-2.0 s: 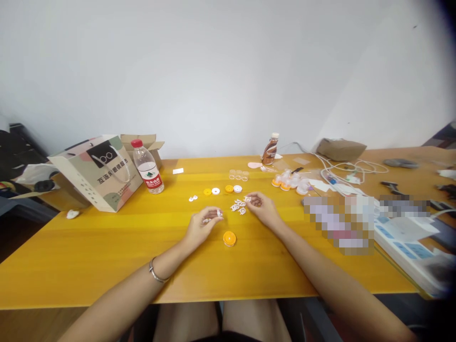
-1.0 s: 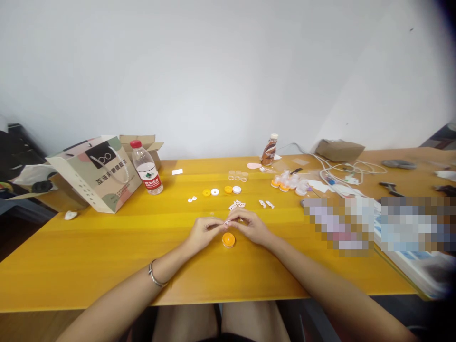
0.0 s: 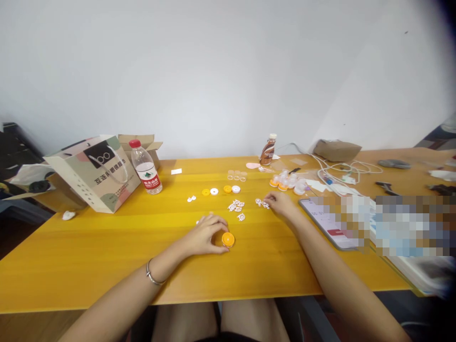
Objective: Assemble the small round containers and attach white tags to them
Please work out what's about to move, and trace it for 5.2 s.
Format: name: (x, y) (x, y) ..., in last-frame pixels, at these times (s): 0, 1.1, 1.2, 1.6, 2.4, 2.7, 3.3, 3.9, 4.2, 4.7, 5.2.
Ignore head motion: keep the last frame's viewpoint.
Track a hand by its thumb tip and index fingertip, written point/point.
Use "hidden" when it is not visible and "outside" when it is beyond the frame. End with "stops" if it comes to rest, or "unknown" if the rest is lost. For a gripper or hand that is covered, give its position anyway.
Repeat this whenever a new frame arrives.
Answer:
orange round lid: (228, 238) (241, 201) (249, 192) (244, 188) stops
left hand: (227, 251)/(230, 235) (226, 249)/(227, 236) (226, 249)/(227, 235) (226, 249)/(228, 236) (223, 240)/(226, 237) (224, 238)/(226, 237) (222, 231)/(221, 231) (198, 215)/(199, 218) (198, 215)/(199, 218) (226, 240)/(227, 237) (227, 239)/(224, 239)
right hand: (266, 200)/(265, 203) (243, 206)/(244, 202) (249, 195)/(252, 194) (244, 190)/(249, 191) (229, 245)/(227, 235) (229, 244)/(228, 236) (230, 245)/(228, 236) (230, 244)/(227, 235) (230, 244)/(227, 235) (227, 246)/(229, 235) (226, 247)/(230, 235)

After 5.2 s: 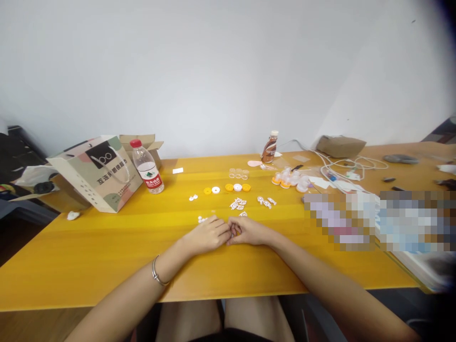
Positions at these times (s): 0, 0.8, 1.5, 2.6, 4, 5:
white disc with center hole: (228, 235) (227, 234) (227, 234) (228, 234) (229, 228) (199, 189)
left hand: (229, 237)/(227, 237) (206, 214)/(202, 217) (204, 217)/(204, 219) (226, 236)/(223, 235) (211, 209)/(212, 210) (197, 188)/(198, 192)
right hand: (228, 245)/(233, 233) (229, 245)/(228, 232) (229, 245)/(228, 233) (228, 245)/(230, 234) (232, 236)/(229, 227) (234, 209)/(231, 205)

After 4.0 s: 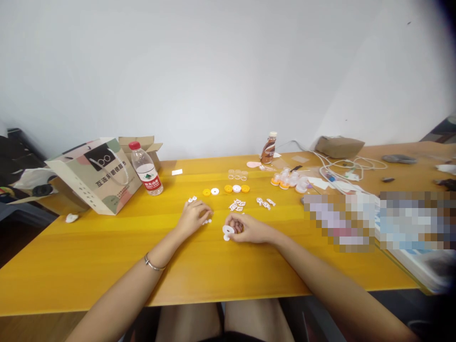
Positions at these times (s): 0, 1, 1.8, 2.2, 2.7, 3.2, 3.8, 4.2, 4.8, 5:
white disc with center hole: (228, 230) (198, 191) stops
small white round cap: (227, 237) (227, 237) (227, 237) (210, 218) (193, 198) stops
orange round lid: hidden hidden hidden hidden (262, 185) (234, 211) (222, 233) (220, 232) (223, 243) (222, 230)
round container base with white disc: hidden hidden hidden hidden (259, 186) (231, 212) (220, 234) stops
clear plastic dome cap: hidden hidden hidden hidden (267, 184) (240, 208) (228, 231) (226, 230) (228, 242) (227, 226)
left hand: (210, 211)/(211, 212) (196, 190)/(197, 193) (202, 193)/(203, 195) (233, 243)/(232, 240) (192, 203)/(193, 203) (201, 204)/(200, 200) (233, 239)/(225, 237) (232, 237)/(226, 240) (235, 256)/(232, 253) (232, 242)/(230, 234)
right hand: (231, 238)/(228, 229) (233, 211)/(230, 207) (273, 182)/(275, 173) (284, 184)/(282, 175) (267, 183)/(268, 175) (236, 208)/(236, 202) (224, 224)/(229, 224) (225, 221)/(227, 224) (226, 236)/(236, 243) (227, 228)/(229, 227)

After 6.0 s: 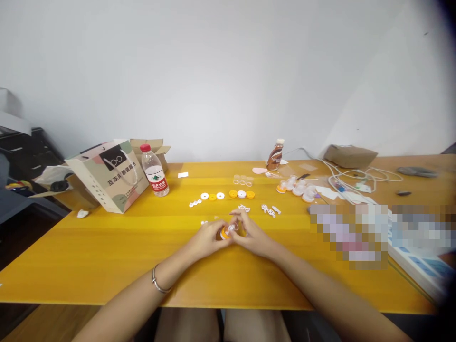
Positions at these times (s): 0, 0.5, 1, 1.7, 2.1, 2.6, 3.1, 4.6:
orange round lid: (224, 233) (224, 231) (220, 231) (222, 229) (221, 227) (226, 229) (222, 236) (233, 245)
round container base with white disc: (222, 235) (222, 233) (217, 233) (219, 231) (218, 229) (219, 233) (219, 238) (233, 251)
clear plastic dome cap: (231, 229) (231, 228) (227, 230) (258, 185) stops
small white plastic tag: hidden hidden hidden (228, 226) (227, 224) (228, 220) (251, 200) (229, 223)
left hand: (232, 240)/(230, 233) (230, 239)/(230, 232) (228, 239)/(230, 236) (227, 235)/(229, 231) (227, 233)/(229, 227) (228, 223)/(227, 232) (232, 238)/(231, 241) (225, 222)/(229, 226)
right hand: (230, 231)/(230, 216) (229, 234)/(229, 221) (234, 237)/(229, 230) (258, 186)/(261, 183) (239, 198)/(238, 195) (228, 217)/(227, 221) (248, 197)/(247, 203) (233, 222)/(228, 222)

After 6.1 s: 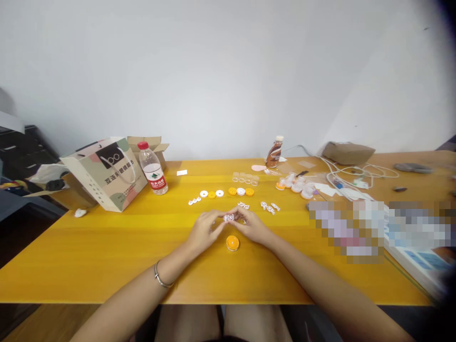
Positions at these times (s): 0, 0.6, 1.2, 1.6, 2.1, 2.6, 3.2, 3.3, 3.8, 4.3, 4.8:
small white plastic tag: hidden (232, 218) (243, 210) (241, 214) hidden hidden hidden hidden hidden hidden hidden
left hand: (225, 223)/(228, 217) (225, 224)/(226, 217) (220, 219)/(221, 211) (221, 220)/(224, 213) (225, 223)/(232, 215) (228, 224)/(225, 228) (225, 225)/(231, 226) (225, 225)/(231, 226) (229, 227)/(230, 221) (225, 223)/(227, 219) (222, 221)/(223, 218)
right hand: (229, 221)/(227, 217) (230, 222)/(230, 217) (242, 211)/(243, 207) (241, 217)/(238, 213) (235, 217)/(234, 213) (231, 222)/(229, 222) (231, 219)/(230, 222) (229, 221)/(228, 222) (229, 221)/(229, 218) (230, 222)/(229, 217) (235, 218)/(235, 215)

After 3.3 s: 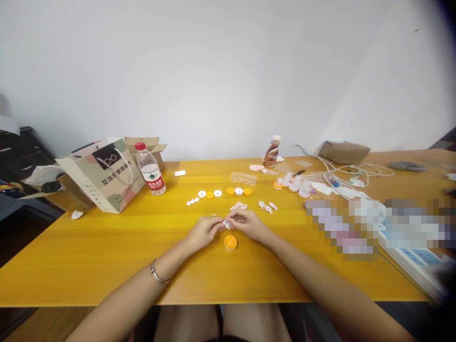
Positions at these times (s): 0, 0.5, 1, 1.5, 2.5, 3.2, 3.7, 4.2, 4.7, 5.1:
orange round lid: (230, 241) (230, 241) (230, 241) (230, 241) (230, 241) (230, 241) (230, 241) (229, 242) (244, 202) (263, 191)
small white plastic tag: (227, 224) (225, 222) (224, 219) (222, 218) (223, 220) (263, 199) (267, 205) (265, 209) hidden hidden
left hand: (223, 224)/(229, 226) (227, 227)/(228, 221) (223, 223)/(225, 219) (220, 220)/(220, 218) (223, 223)/(226, 218) (225, 227)/(225, 216) (231, 257)/(231, 234) (232, 253)/(229, 239) (230, 249)/(229, 238) (230, 248)/(231, 237)
right hand: (227, 221)/(226, 222) (226, 220)/(227, 218) (228, 222)/(227, 217) (233, 217)/(233, 214) (235, 213)/(234, 209) (263, 198)/(264, 197) (270, 206)/(268, 206) (235, 241)/(235, 231) (246, 208)/(246, 203) (263, 193)/(266, 194)

